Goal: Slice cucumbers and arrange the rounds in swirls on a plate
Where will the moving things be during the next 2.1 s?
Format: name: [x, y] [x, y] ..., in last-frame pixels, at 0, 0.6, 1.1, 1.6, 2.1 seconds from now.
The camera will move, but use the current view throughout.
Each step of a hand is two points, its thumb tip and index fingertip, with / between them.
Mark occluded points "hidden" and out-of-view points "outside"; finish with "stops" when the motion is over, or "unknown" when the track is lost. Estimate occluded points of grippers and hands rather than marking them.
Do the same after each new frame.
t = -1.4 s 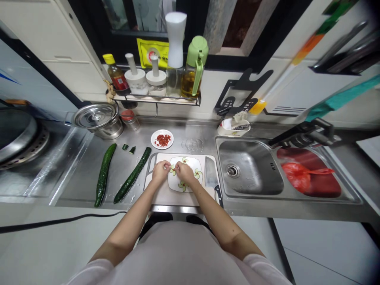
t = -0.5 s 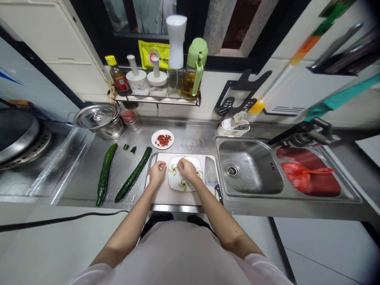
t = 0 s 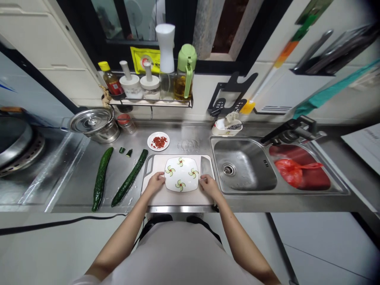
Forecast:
left hand: [165, 178]/[164, 174] [165, 180]/[166, 175] [161, 177]/[160, 170] [156, 175]/[155, 168] [158, 176]/[156, 168]

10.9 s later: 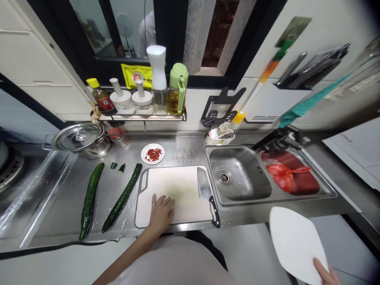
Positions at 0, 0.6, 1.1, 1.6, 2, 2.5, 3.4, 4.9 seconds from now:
empty white square plate: [299, 245] [205, 166] [187, 155] [183, 154] stops
left hand: [171, 208]/[175, 202] [196, 176]/[193, 172] [178, 163]/[176, 160] [173, 163]/[172, 161] [173, 163]/[173, 160] [172, 164]/[172, 160] [172, 162]/[169, 157] [137, 184]/[134, 174]
right hand: [310, 249]/[312, 253] [216, 167]/[219, 166] [200, 158]/[200, 158] [196, 159]/[196, 159] [196, 159]/[196, 159] [196, 160]/[196, 160] [197, 156]/[199, 154] [209, 201]/[213, 195]

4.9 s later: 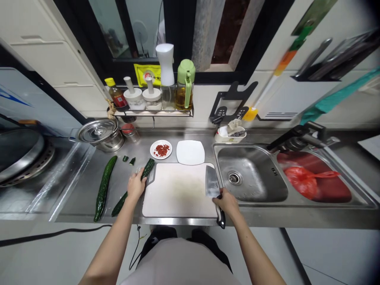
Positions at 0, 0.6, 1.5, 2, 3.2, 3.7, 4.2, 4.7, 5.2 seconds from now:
cucumber with a cut end: [134, 188] [152, 196] stops
black-handled cleaver: [215, 191] [216, 192] [207, 185] [187, 185] stops
left hand: [145, 176]/[143, 167] [164, 194]/[168, 183] [177, 188]/[180, 181] [178, 191]/[182, 184] stops
right hand: [215, 199]/[220, 193] [216, 198]/[220, 196] [210, 191]/[210, 191] [192, 192]/[192, 191] [191, 194]/[191, 193] [193, 199]/[192, 197] [192, 199]/[191, 196] [192, 199]/[190, 197] [190, 195]/[189, 192]

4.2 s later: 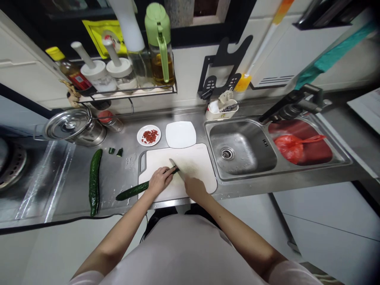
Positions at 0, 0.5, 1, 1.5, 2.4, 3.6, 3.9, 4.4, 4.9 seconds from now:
black-handled cleaver: [179, 171] [179, 171] [178, 169] [186, 170] [189, 174] [183, 168] [179, 169] stops
thin cucumber round: hidden hidden hidden hidden [166, 162] [152, 155] stops
left hand: [172, 175]/[175, 168] [172, 175]/[175, 168] [172, 175]/[175, 169] [163, 169]/[163, 162] [166, 162]/[166, 161] [169, 172]/[171, 168] [171, 174]/[174, 170] stops
right hand: [187, 181]/[185, 178] [186, 181]/[184, 179] [184, 177]/[183, 175] [196, 177]/[191, 173] [196, 176]/[191, 169] [188, 174]/[188, 175] [185, 176]/[185, 176] [184, 177]/[184, 177] [185, 179]/[186, 179]

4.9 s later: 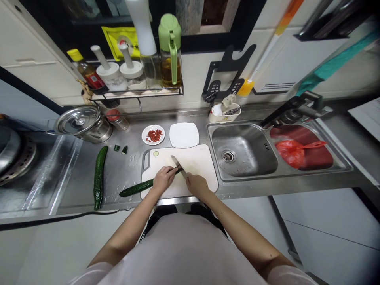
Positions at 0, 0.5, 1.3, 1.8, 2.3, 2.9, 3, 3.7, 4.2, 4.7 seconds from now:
black-handled cleaver: [182, 169] [181, 168] [181, 170] [180, 170] [178, 166] [187, 169] [187, 169] [191, 174] [192, 171] [193, 167]
thin cucumber round: hidden hidden hidden hidden hidden hidden hidden [176, 171] [162, 156] [160, 152]
left hand: [174, 173]/[179, 168] [174, 173]/[178, 168] [174, 172]/[179, 168] [175, 172]/[179, 168] [174, 172]/[178, 168] [160, 163]/[162, 161] [159, 161]/[161, 159] [178, 171]/[178, 170] [159, 156]/[161, 155] [157, 153]/[158, 152]
right hand: [188, 178]/[188, 178] [186, 177]/[186, 176] [187, 179]/[187, 178] [185, 178]/[185, 177] [185, 174]/[184, 174] [196, 174]/[192, 172] [195, 174]/[191, 170] [193, 176]/[187, 170] [199, 173]/[195, 168] [201, 171]/[198, 166]

